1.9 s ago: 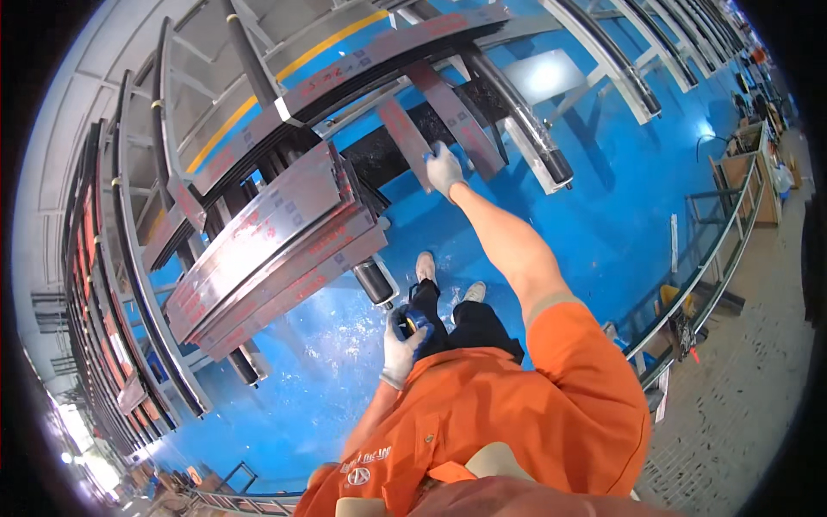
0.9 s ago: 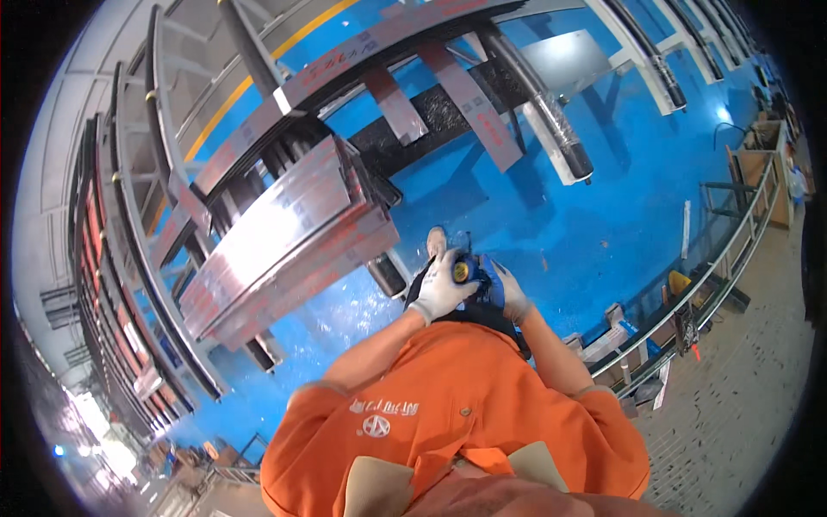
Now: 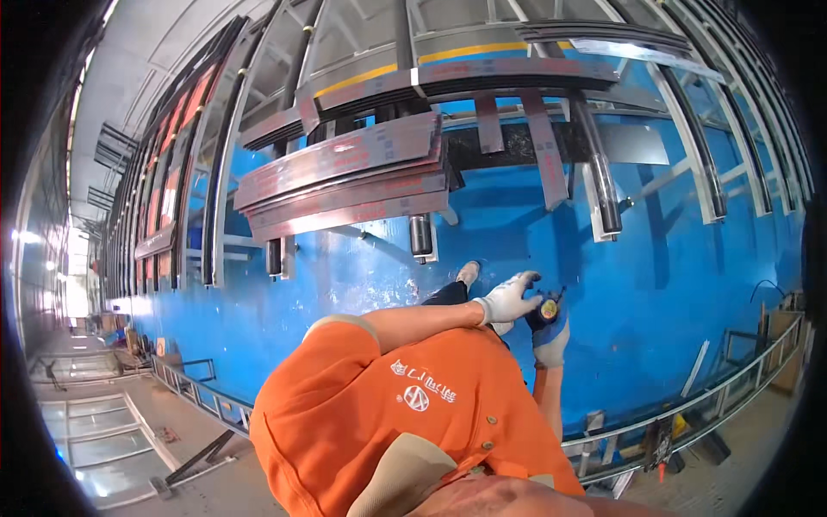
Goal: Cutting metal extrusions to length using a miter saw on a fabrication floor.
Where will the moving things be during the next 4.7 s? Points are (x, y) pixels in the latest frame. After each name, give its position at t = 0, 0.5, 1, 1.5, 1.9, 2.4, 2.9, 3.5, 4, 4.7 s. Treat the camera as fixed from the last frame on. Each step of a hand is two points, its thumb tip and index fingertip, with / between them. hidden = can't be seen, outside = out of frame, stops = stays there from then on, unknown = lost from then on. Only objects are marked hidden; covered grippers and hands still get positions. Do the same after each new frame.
blue and black tape measure: (548, 310) (513, 289) (506, 349) (472, 410) (458, 419) (379, 438) outside outside (338, 486) (333, 439)
yellow miter saw: hidden outside outside outside outside outside outside outside (369, 513) (397, 495)
left hand: (537, 297)/(536, 277) (524, 277)/(523, 289) (527, 355)/(515, 357) (484, 421)/(476, 425) (458, 430)/(453, 428) (378, 446)/(375, 444) outside outside (334, 483)/(340, 479) (337, 446)/(340, 442)
right hand: (553, 302)/(550, 291) (529, 308)/(538, 304) (477, 396)/(479, 392) (422, 434)/(419, 430) (372, 421)/(377, 416) (358, 433)/(365, 429) (375, 418)/(383, 414) (380, 419)/(384, 418) (402, 419)/(404, 413) (396, 422)/(396, 417)

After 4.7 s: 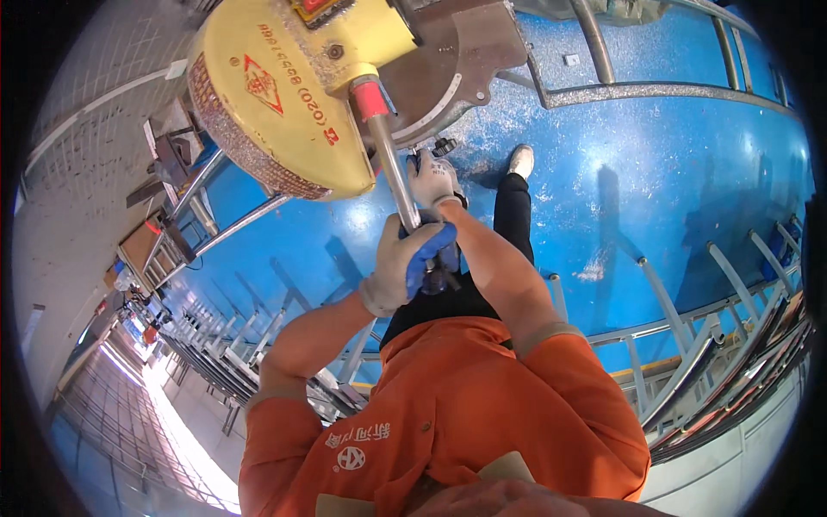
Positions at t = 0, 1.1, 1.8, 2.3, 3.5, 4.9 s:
blue and black tape measure: (437, 271) (517, 229) (509, 235) hidden (494, 241) hidden
yellow miter saw: (292, 93) (485, 98) (486, 94) (484, 97) (497, 112) (492, 103)
left hand: (439, 230)/(439, 227) (490, 161)/(499, 189) (479, 169)/(504, 196) (483, 173)/(501, 210) (450, 189)/(491, 203) (488, 225)/(500, 249)
right hand: (411, 163)/(421, 160) (467, 145)/(473, 98) (482, 141)/(468, 91) (483, 157)/(473, 109) (461, 142)/(449, 121) (460, 123)/(472, 98)

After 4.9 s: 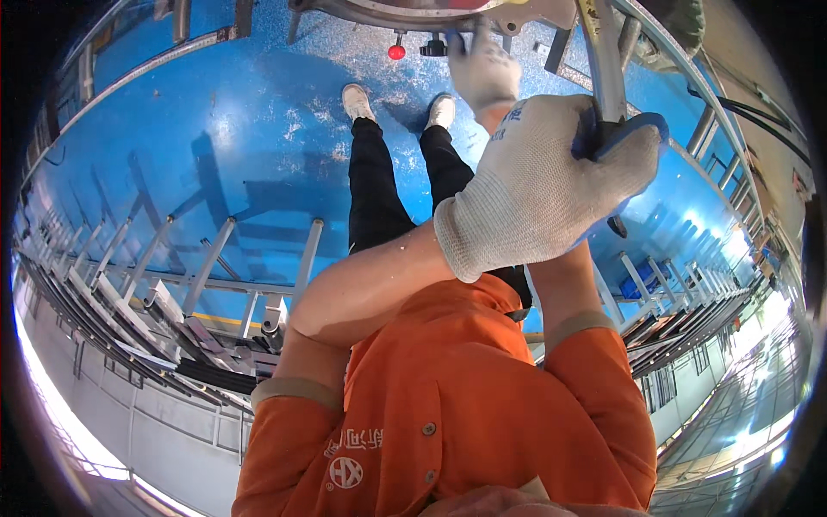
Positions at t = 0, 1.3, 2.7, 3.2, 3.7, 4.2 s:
blue and black tape measure: hidden hidden hidden hidden (256, 178) (174, 237)
yellow miter saw: (600, 45) (532, 44) outside hidden hidden hidden
left hand: (653, 151)/(604, 175) (497, 45)/(514, 59) (609, 150)/(570, 151) (622, 105)/(593, 90) (258, 168)/(276, 180) (162, 227)/(173, 220)
right hand: (458, 38)/(481, 24) (549, 68)/(542, 42) (422, 46)/(432, 46) (687, 106)/(700, 76) unknown

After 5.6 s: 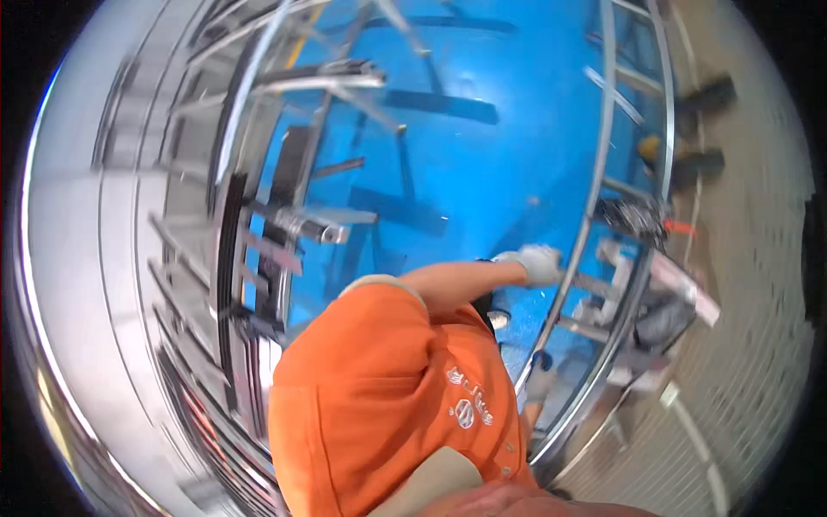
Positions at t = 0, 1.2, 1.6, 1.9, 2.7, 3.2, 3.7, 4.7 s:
blue and black tape measure: hidden (568, 219) (553, 234) (536, 256) (541, 245) (545, 231) (550, 249) (538, 253)
black length stop with red clamp: (631, 218) (634, 214) (629, 236) (611, 267) (614, 264) (616, 252) (615, 272) (610, 270)
left hand: (560, 272)/(546, 271) (596, 215)/(596, 193) (579, 235)/(584, 215) (568, 256)/(571, 240) (575, 254)/(574, 242) (572, 246)/(571, 230) (576, 263)/(571, 253) (564, 268)/(571, 241)
right hand: (538, 359)/(539, 355) (664, 211)/(671, 219) (637, 247)/(653, 235) (528, 356)/(539, 352) (476, 427)/(484, 429) (479, 412)/(483, 421) (485, 410)/(492, 414) (491, 400)/(499, 398)

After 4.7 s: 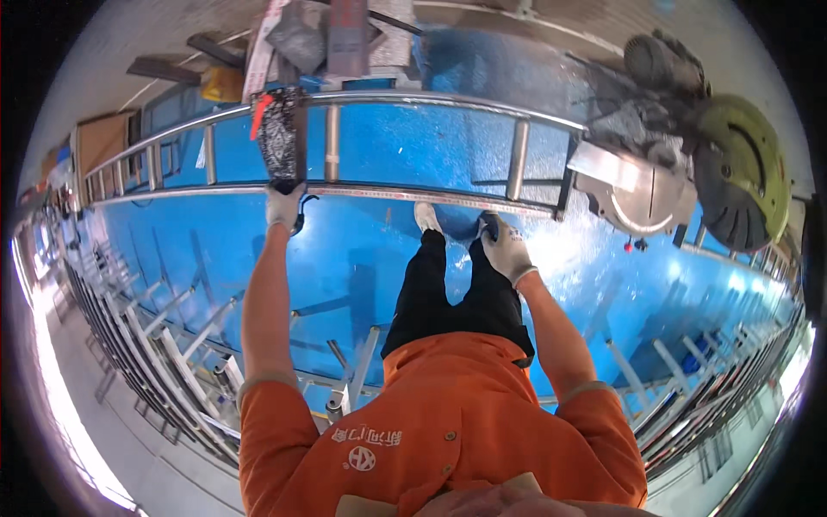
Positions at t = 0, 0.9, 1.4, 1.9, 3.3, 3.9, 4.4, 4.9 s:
blue and black tape measure: (296, 221) (317, 208) hidden hidden (506, 224) stops
black length stop with red clamp: (282, 138) (294, 130) (337, 132) (443, 118) (504, 139) (503, 134) (514, 151) (509, 141)
left hand: (302, 187)/(279, 187) (319, 178)/(293, 180) (367, 191)/(336, 191) (452, 193)/(416, 191) (498, 191)/(480, 186) (501, 184)/(494, 181) (501, 186)/(495, 186) (501, 188)/(494, 189)
right hand: (486, 234)/(488, 220) (268, 108)/(296, 103) (340, 79)/(340, 76) (431, 66)/(425, 61) (510, 78)/(504, 76) (507, 51)/(502, 53) (530, 94)/(521, 108) (513, 88)/(504, 82)

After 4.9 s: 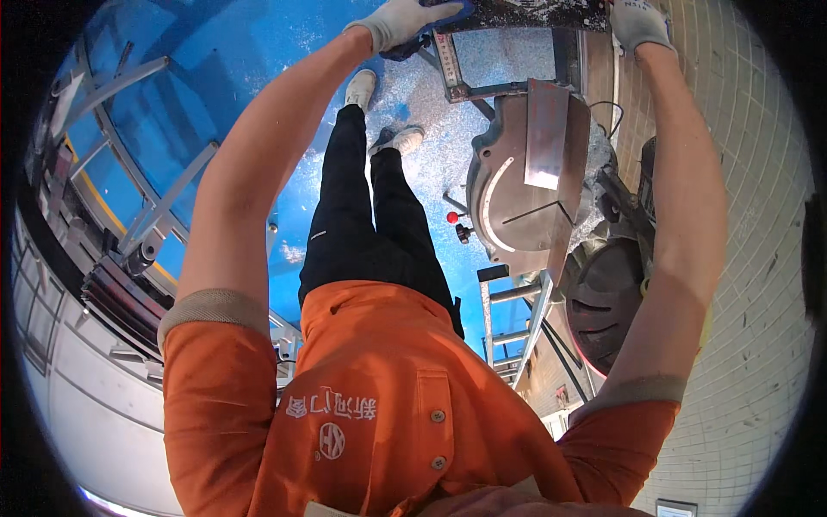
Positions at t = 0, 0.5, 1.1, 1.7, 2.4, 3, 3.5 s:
black length stop with red clamp: (527, 9) (533, 9) (532, 5) (531, 6) (530, 4) (530, 13) (515, 22)
left hand: (456, 14)/(439, 16) (466, 14)/(450, 14) (458, 13)/(443, 1) (462, 15)/(445, 1) (463, 15)/outside (467, 12)/(454, 13) (448, 11)/(439, 9)
right hand: (605, 7)/(600, 0) (639, 26)/(634, 21) (613, 7)/outside (613, 8)/(611, 1) (614, 10)/(612, 3) (611, 13)/(609, 11) outside

